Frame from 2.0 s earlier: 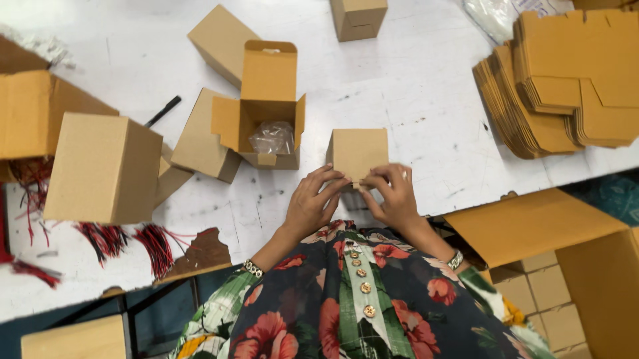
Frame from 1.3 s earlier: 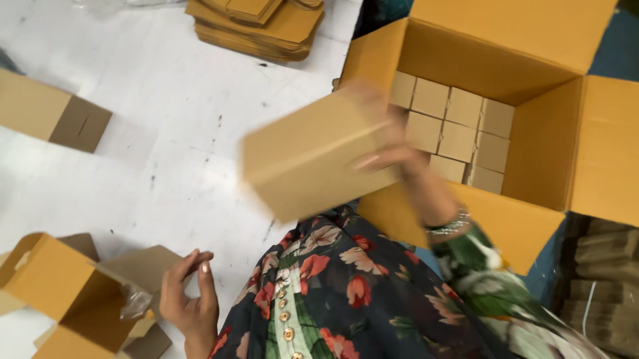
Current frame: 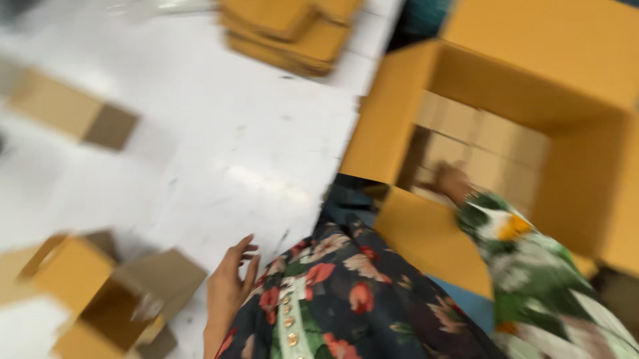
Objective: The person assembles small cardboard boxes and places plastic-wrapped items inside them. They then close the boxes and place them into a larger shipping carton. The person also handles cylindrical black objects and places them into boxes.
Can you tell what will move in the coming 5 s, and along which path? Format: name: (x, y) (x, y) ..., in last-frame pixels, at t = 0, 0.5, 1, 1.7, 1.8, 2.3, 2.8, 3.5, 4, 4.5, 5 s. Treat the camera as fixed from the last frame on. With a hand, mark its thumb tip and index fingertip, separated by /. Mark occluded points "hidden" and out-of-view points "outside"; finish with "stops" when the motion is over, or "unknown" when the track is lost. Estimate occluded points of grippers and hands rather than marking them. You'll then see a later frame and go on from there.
small open cardboard box with orange flaps: (108, 309) (108, 309) (128, 303) (205, 284) (197, 289) (195, 331) (209, 314) (189, 308) (186, 300) (180, 319) (188, 289)
clear plastic bag: (146, 305) (146, 305) (148, 299) (230, 282) (216, 286) (215, 321) (238, 307) (217, 300) (216, 278) (207, 286) (223, 294)
left hand: (258, 257)/(251, 236) (176, 320)/(162, 310) (176, 315)/(149, 311) (213, 280)/(210, 277) (202, 301)/(194, 297) (187, 344)/(177, 336) (235, 306)/(213, 312) (173, 314)/(174, 302) (218, 291)/(215, 283) (222, 296)/(218, 277) (241, 269)/(241, 262)
right hand: (412, 169)/(446, 156) (362, 119)/(379, 117) (309, 132)/(313, 133) (227, 318)/(205, 308) (223, 315)/(187, 300) (212, 330)/(189, 331) (258, 331)/(248, 333) (233, 310)/(217, 287) (180, 255)/(176, 252) (179, 281)/(164, 281) (175, 316)/(162, 318)

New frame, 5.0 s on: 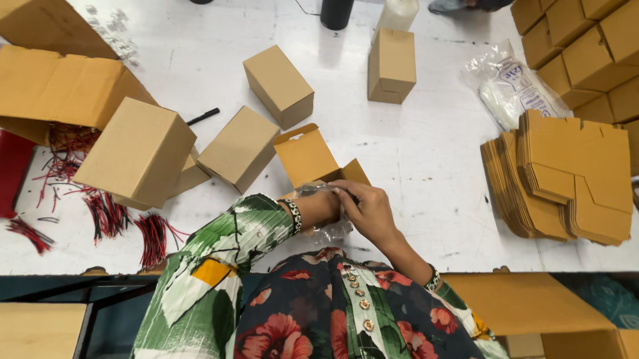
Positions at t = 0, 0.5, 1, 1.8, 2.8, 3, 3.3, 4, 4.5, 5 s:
clear plastic bag: (324, 214) (333, 224) (320, 203) (323, 209) (328, 210) (331, 212) (330, 211) (332, 211) (338, 203) (336, 202)
left hand: (329, 219)/(330, 216) (338, 221)/(341, 217) (278, 206)/(279, 187) (312, 212)/(300, 183) (312, 195)/(312, 191) (317, 197)/(318, 189) (317, 198)/(317, 191) (317, 203)/(318, 193) (322, 197)/(321, 189) (320, 194)/(320, 186)
right hand: (339, 190)/(333, 181) (340, 194)/(337, 182) (389, 325)/(338, 354) (351, 226)/(350, 196) (338, 229)/(355, 179) (339, 229)/(356, 181) (340, 228)/(352, 183) (405, 147)/(404, 139) (344, 149)/(343, 137) (353, 172)/(347, 155)

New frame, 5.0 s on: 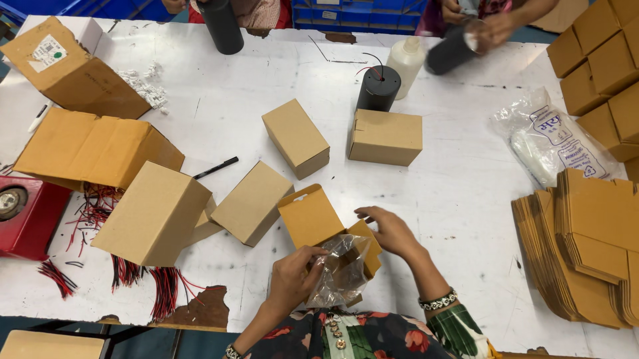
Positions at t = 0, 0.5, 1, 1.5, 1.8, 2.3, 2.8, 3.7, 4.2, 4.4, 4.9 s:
small open cardboard box with orange flaps: (334, 247) (334, 245) (331, 243) (334, 239) (332, 236) (325, 231) (324, 231) (320, 233) (318, 233) (319, 228) (322, 225)
clear plastic bag: (338, 270) (338, 268) (338, 263) (339, 261) (339, 256) (337, 249) (337, 248) (333, 247) (333, 252) (332, 249) (335, 245)
black cylinder with wires: (377, 90) (377, 90) (377, 90) (377, 90) (374, 79) (365, 80) (380, 64) (316, 74) (309, 93) (313, 96) (321, 87)
left hand: (322, 260)/(322, 252) (322, 259)/(321, 251) (321, 256)/(321, 247) (322, 253)/(323, 243) (321, 252)/(323, 242) (319, 251)/(318, 240) (318, 252)/(318, 243) (316, 254)/(314, 248) (313, 260)/(315, 250) (314, 255)/(315, 247) (316, 249)/(317, 239)
right hand: (361, 230)/(357, 211) (352, 246)/(345, 223) (354, 217)/(353, 198) (377, 127)/(378, 123) (372, 95)/(402, 71) (360, 95)/(386, 59) (416, 59)/(404, 65) (344, 65)/(341, 77) (331, 84)/(333, 99) (332, 95)/(342, 104) (382, 97)/(386, 88)

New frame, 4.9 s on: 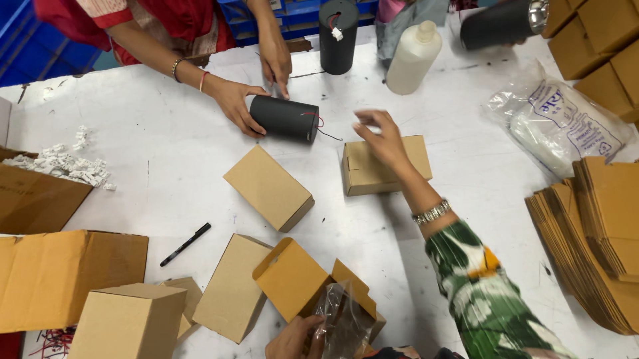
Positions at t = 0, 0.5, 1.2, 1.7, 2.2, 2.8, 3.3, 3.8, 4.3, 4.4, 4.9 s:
small open cardboard box with orange flaps: (321, 297) (331, 314) (338, 345) (342, 340) stops
clear plastic bag: (341, 319) (344, 333) outside outside stops
left hand: (321, 329)/(320, 318) (325, 331)/(324, 321) outside outside stops
right hand: (357, 128)/(359, 115) (425, 229)/(421, 223) (377, 344)/(362, 311) (368, 331)/(367, 307) stops

